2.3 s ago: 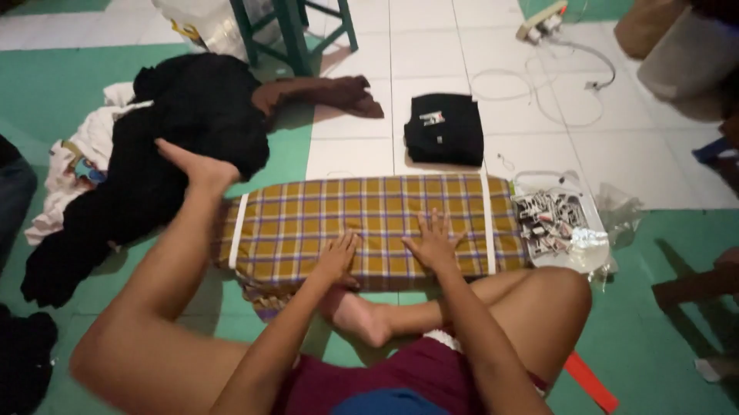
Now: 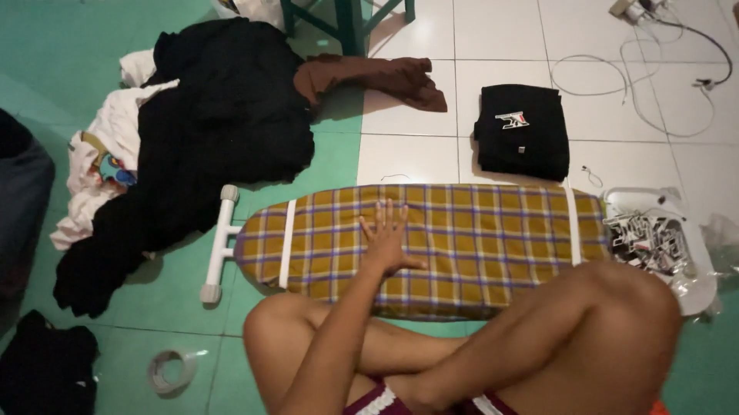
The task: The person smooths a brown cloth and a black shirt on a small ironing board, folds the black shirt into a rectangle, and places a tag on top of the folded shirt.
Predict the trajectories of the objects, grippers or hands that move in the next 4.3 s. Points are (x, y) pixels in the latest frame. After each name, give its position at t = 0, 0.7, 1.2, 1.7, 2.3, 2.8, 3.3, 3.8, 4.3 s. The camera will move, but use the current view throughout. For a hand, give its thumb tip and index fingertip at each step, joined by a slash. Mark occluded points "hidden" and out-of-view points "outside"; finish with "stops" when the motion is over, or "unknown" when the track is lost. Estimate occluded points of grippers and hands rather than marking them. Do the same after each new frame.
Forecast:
left hand: (427, 270)/(406, 207) (424, 267)/(396, 207) (411, 259)/(365, 212) (304, 223)/(277, 208) (305, 206)/(281, 200) (308, 210)/(286, 200) (327, 214)/(304, 201) (319, 208)/(298, 190) (320, 205)/(298, 187)

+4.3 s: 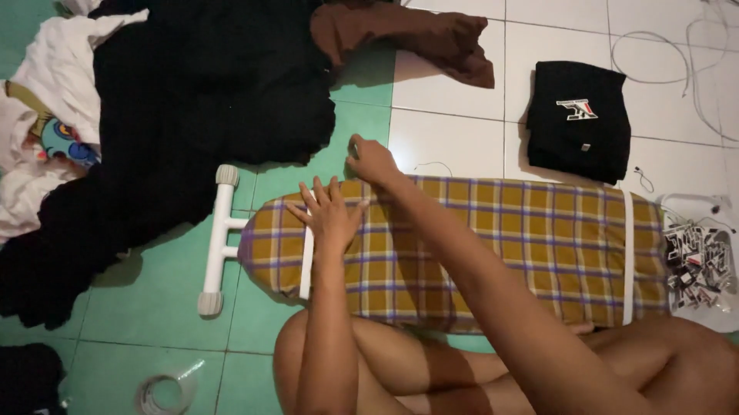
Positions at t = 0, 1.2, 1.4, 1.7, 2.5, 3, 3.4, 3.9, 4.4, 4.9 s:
brown cloth with striped border: (398, 32) (504, 219) (491, 253) (513, 305) (492, 250) (499, 246) (486, 250) (451, 236) (472, 223) (469, 233)
left hand: (364, 205)/(334, 180) (371, 218)/(342, 186) (386, 242)/(357, 194) (448, 274)/(419, 284) (429, 230)/(419, 222) (451, 242)/(442, 235) (398, 225)/(383, 219) (542, 320)/(525, 267) (426, 250)/(430, 234) (414, 220)/(402, 219)
right hand: (344, 159)/(350, 151) (639, 205)/(644, 208) (611, 228)/(611, 226) (574, 259)/(573, 239) (587, 240)/(614, 211) (579, 230)/(586, 230) (590, 256)/(601, 224) (544, 261)/(555, 226) (601, 242)/(618, 221) (556, 265)/(565, 228)

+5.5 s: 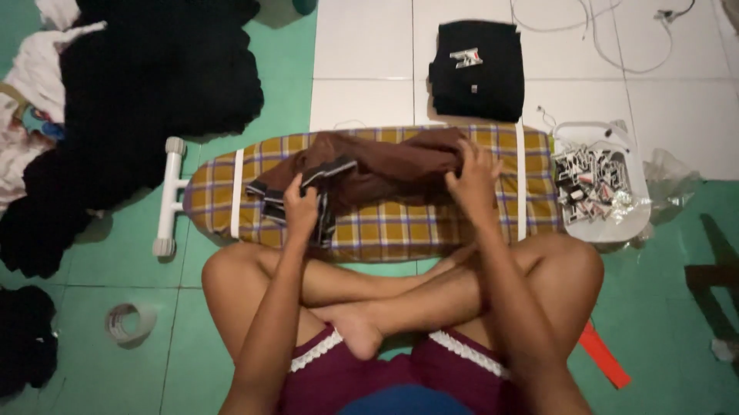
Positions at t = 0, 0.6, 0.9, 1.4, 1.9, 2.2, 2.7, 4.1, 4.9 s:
brown cloth with striped border: (367, 171) (381, 179) (377, 173) (372, 165) (360, 172) (378, 148) (376, 55) (363, 186) (390, 171)
left hand: (312, 186)/(301, 171) (345, 182)/(340, 197) (314, 175)/(319, 170) (332, 187)/(331, 147) (299, 172)/(286, 141) (269, 154)/(257, 131) (162, 42)/(125, 39) (279, 182)/(273, 183) (199, 144)/(179, 138)
right hand: (449, 176)/(461, 141) (404, 187)/(397, 178) (374, 206)/(389, 173) (374, 207)/(375, 177) (445, 169)/(435, 160) (520, 132)/(511, 125) (650, 19)/outside (452, 194)/(461, 183) (612, 133)/(633, 120)

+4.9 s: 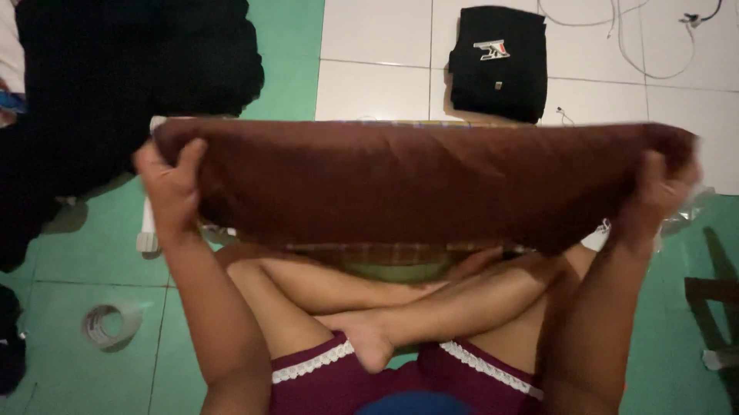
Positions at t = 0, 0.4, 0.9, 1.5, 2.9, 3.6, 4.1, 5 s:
brown cloth with striped border: (416, 184) (377, 197) (381, 197) (389, 193) (357, 194) (360, 192) (362, 189) (353, 62)
left hand: (195, 143)/(169, 134) (279, 143)/(239, 126) (323, 160)/(307, 131) (371, 190)/(373, 170) (353, 162)/(348, 126) (319, 154)/(290, 128) (297, 131)/(272, 121) (287, 129)/(265, 125)
right hand: (653, 154)/(677, 142) (454, 154)/(471, 134) (388, 172)/(398, 140) (485, 190)/(498, 178) (390, 173)/(417, 144) (402, 167)/(438, 138) (393, 161)/(412, 157) (409, 131)/(425, 104)

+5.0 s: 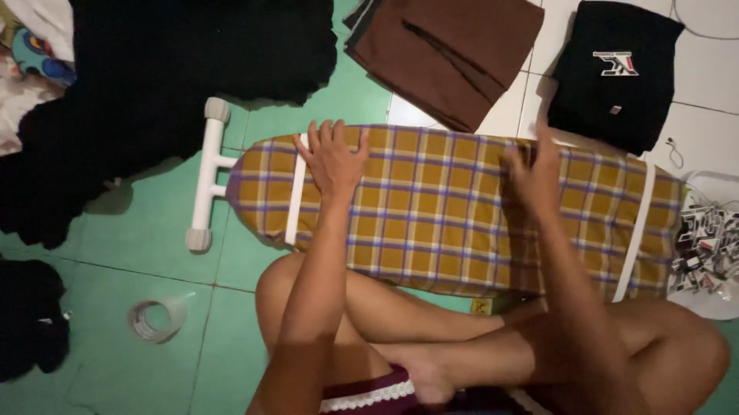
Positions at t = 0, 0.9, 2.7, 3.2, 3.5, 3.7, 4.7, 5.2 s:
left hand: (368, 133)/(342, 125) (332, 88)/(316, 79) unknown
right hand: (506, 152)/(534, 124) (518, 183)/(532, 162) (516, 179)/(535, 161) (517, 180)/(533, 164) (516, 189)/(531, 173) (504, 206)/(526, 181) (502, 198)/(499, 213) (512, 207)/(521, 206)

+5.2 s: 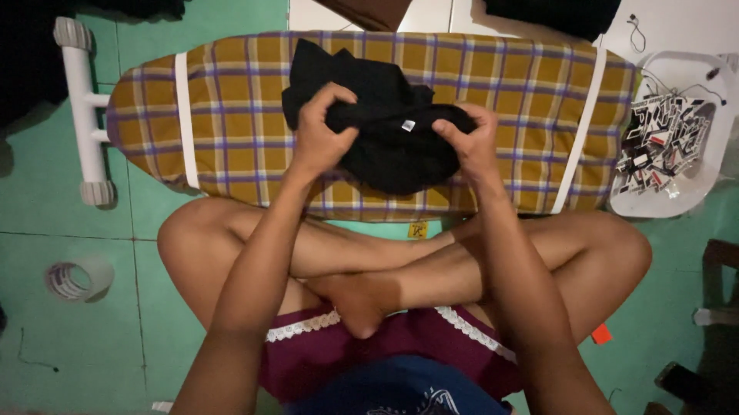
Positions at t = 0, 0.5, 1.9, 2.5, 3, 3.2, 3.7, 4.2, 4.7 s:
small black shirt with yellow emblem: (379, 121) (359, 117) (416, 115) (390, 113) (387, 105) (377, 106) (368, 105) (375, 114) (407, 120)
left hand: (352, 127)/(352, 105) (315, 97)/(301, 61) (359, 112)/(350, 94) (305, 99)/(307, 74) (296, 122)/(303, 94) (253, 101)/(257, 77) (275, 107)/(247, 48) (253, 113)/(235, 62) (358, 165)/(353, 149)
right hand: (431, 120)/(443, 117) (392, 170)/(391, 140) (409, 144)/(411, 101) (479, 85)/(489, 62) (423, 113)/(416, 102) (484, 87)/(508, 53) (400, 137)/(392, 99) (571, 102)/(555, 101) (394, 173)/(391, 155)

